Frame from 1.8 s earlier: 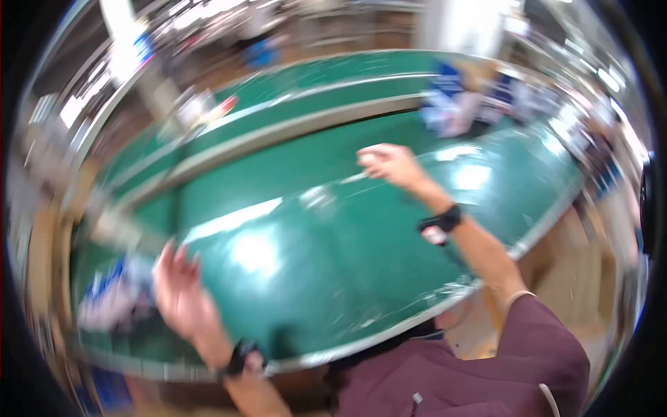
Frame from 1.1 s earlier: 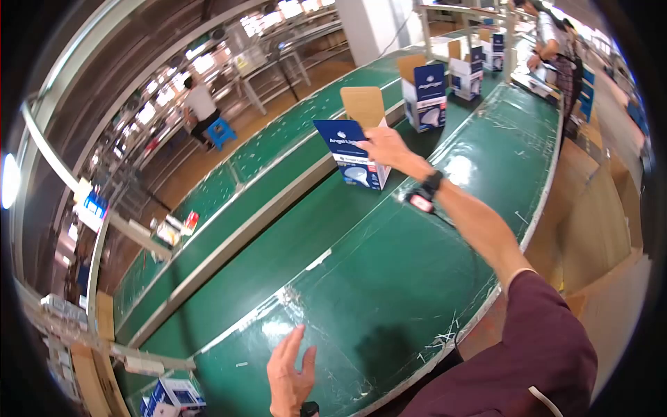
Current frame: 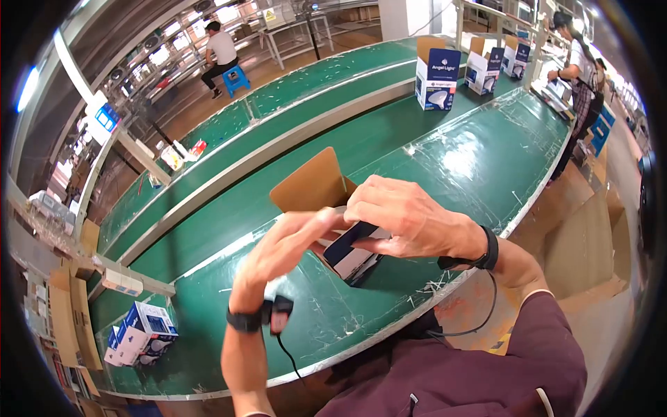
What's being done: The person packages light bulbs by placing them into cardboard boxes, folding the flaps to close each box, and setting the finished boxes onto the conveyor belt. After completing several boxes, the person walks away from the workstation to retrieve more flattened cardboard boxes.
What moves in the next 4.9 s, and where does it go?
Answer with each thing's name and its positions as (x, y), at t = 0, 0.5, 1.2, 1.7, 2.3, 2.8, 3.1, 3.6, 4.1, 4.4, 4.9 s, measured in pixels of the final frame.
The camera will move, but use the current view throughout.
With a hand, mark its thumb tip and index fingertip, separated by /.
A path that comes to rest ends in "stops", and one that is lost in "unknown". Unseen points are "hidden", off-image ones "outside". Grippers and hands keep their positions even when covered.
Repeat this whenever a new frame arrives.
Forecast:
blue and white light bulb box: (344, 245) (343, 238) (347, 241) (387, 246) (371, 248) (375, 250) (378, 251) (383, 253) (360, 254) (343, 255) (331, 256)
left hand: (329, 208)/(349, 225) (342, 219)/(351, 226) (348, 243)/(359, 222) (231, 205)/(224, 201) (350, 272)/(355, 255) unknown
right hand: (366, 243)/(352, 219) (358, 227)/(342, 210) (371, 243)/(339, 189) (365, 222)/(366, 208) (357, 265)/(360, 249) unknown

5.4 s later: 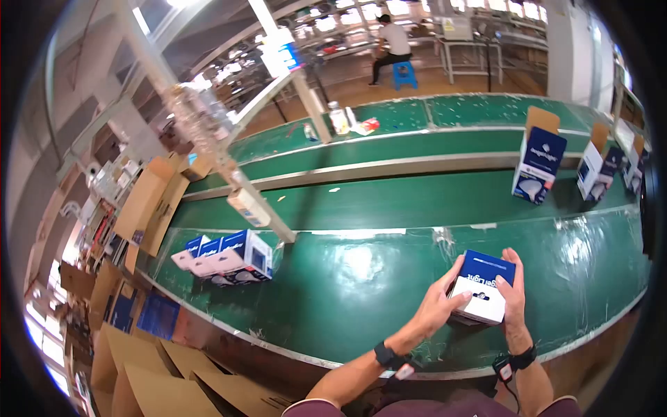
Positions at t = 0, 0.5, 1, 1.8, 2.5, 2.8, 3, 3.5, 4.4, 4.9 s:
blue and white light bulb box: (483, 288) (436, 275) (355, 301) (208, 287) (202, 287) stops
blue and white light bulb box: (539, 162) (539, 162) (539, 162) (539, 162) (490, 184) (475, 217) (481, 237) (499, 297) (471, 286) (454, 282)
left hand: (474, 296)/(463, 258) (462, 295)/(425, 248) (369, 318)/(332, 272) (200, 276)/(188, 264) (280, 306)/(253, 283) (425, 294)/(397, 231) (470, 280)/(435, 202) (500, 306)/(504, 292) (539, 282)/(534, 284) (530, 287)/(524, 284)
right hand: (501, 279)/(510, 249) (477, 271)/(457, 258) (473, 281)/(452, 265) (487, 228)/(492, 204) (525, 170)/(519, 163) (546, 221)/(545, 218) (560, 204)/(561, 206) (561, 192)/(551, 183) (540, 303)/(559, 266) (541, 306)/(560, 280)

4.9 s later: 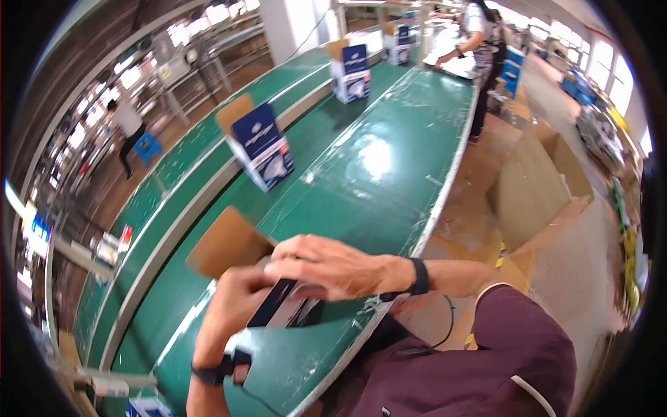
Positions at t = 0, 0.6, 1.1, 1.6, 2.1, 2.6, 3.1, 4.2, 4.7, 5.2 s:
blue and white light bulb box: (281, 294) (284, 304) (290, 291) (297, 290) (286, 301) (288, 312) (289, 313) (256, 315) outside outside
blue and white light bulb box: (257, 146) (257, 146) (257, 146) (257, 146) (257, 146) (257, 146) (257, 146) (257, 146) (257, 146) (172, 243)
left hand: (273, 290)/(271, 287) (304, 316)/(270, 294) (286, 333)/(284, 316) (291, 326)/(282, 324) (311, 332)/(307, 309) (308, 345)/(293, 317) (296, 343)/(279, 326) (259, 329)/(214, 317) outside/(165, 412) outside
right hand: (298, 295)/(273, 274) (272, 310)/(276, 293) (318, 309)/(311, 301) (320, 261)/(299, 223) (287, 261)/(271, 251) (296, 319)/(268, 305) (307, 325)/(297, 326) (257, 315)/(255, 293) (213, 360)/(205, 349) (150, 234)/(132, 203)

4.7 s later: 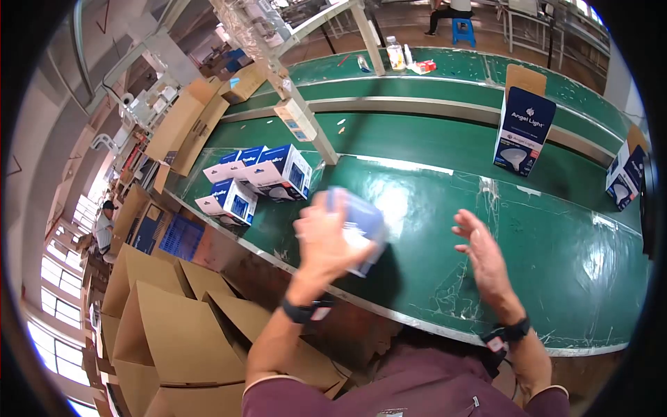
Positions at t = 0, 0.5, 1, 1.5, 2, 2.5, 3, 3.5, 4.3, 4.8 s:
blue and white light bulb box: (352, 231) (257, 203) stops
blue and white light bulb box: (522, 127) (512, 124) (532, 154) (549, 245) (568, 252) (567, 255) (575, 248) (553, 248) (554, 249) (534, 258)
left hand: (372, 244)/(340, 194) (254, 198)/(229, 177) (367, 219)/(344, 171) (534, 230)/(531, 213) (578, 240)/(572, 247) (571, 256)/(570, 257) (499, 123)/(500, 112) (543, 275)/(558, 243) (530, 279)/(535, 273) (517, 303)/(540, 278)
right hand: (476, 232)/(462, 213) (509, 101)/(520, 68) (579, 155)/(574, 154) (625, 185)/(626, 162) (578, 260)/(591, 242) (577, 262)/(596, 225) (588, 260)/(601, 240) (559, 264)/(564, 245) (572, 279)/(575, 260) (548, 264)/(555, 228)

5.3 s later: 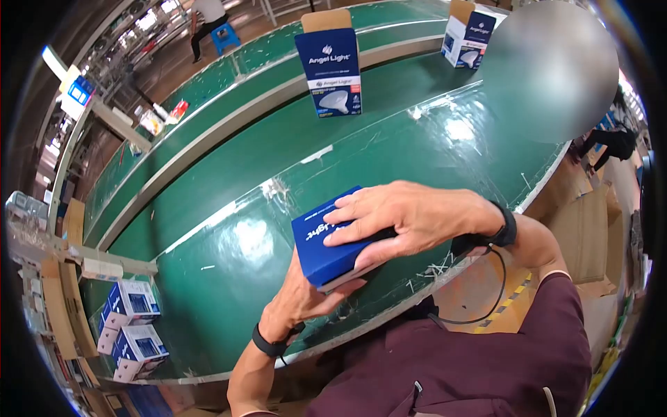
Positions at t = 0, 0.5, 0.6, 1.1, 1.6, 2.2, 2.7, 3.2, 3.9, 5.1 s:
blue and white light bulb box: (340, 240) (348, 244) (347, 246) (342, 233) (318, 229) (305, 230) (171, 340) (147, 341) hidden (150, 344)
blue and white light bulb box: (330, 70) (330, 70) (330, 70) (330, 70) (330, 70) (330, 70) (330, 70) (330, 70) (349, 232) (374, 231)
left hand: (359, 288)/(361, 255) (345, 287)/(343, 259) (350, 294)/(343, 262) (322, 248)/(290, 216) (299, 237)/(275, 207) (330, 247)/(285, 190) (172, 336)/(139, 335) (127, 325)/(105, 339) (326, 284)/(283, 202) (362, 226)/(360, 220)
right hand: (365, 268)/(332, 244) (385, 273)/(357, 263) (403, 286)/(367, 260) (352, 231)/(350, 186) (336, 236)/(326, 218) (353, 248)/(331, 205) (357, 245)/(346, 223) (253, 90)/(266, 37) (308, 167)/(309, 166) (409, 247)/(373, 200)

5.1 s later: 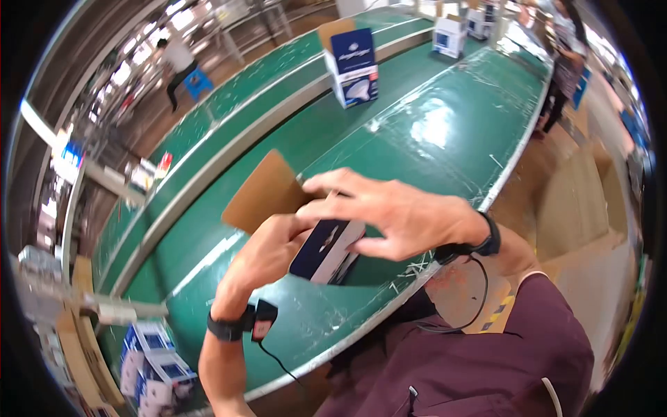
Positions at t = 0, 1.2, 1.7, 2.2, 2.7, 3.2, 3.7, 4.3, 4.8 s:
blue and white light bulb box: (323, 242) (309, 242) (311, 249) (317, 244) (319, 244) (317, 250) (321, 253) (309, 247) (231, 284)
left hand: (317, 240)/(318, 236) (336, 276)/(309, 244) (327, 291)/(319, 284) (328, 288)/(317, 281) (343, 292)/(345, 263) (342, 295)/(318, 257) (335, 296)/(323, 273) (294, 259)/(269, 232) (250, 275)/(209, 253)
right hand: (358, 251)/(306, 217) (334, 269)/(325, 236) (355, 276)/(344, 268) (365, 200)/(352, 156) (336, 198)/(312, 198) (337, 265)/(309, 253) (381, 299)/(343, 272) (324, 243)/(322, 204) (271, 231)/(254, 237)

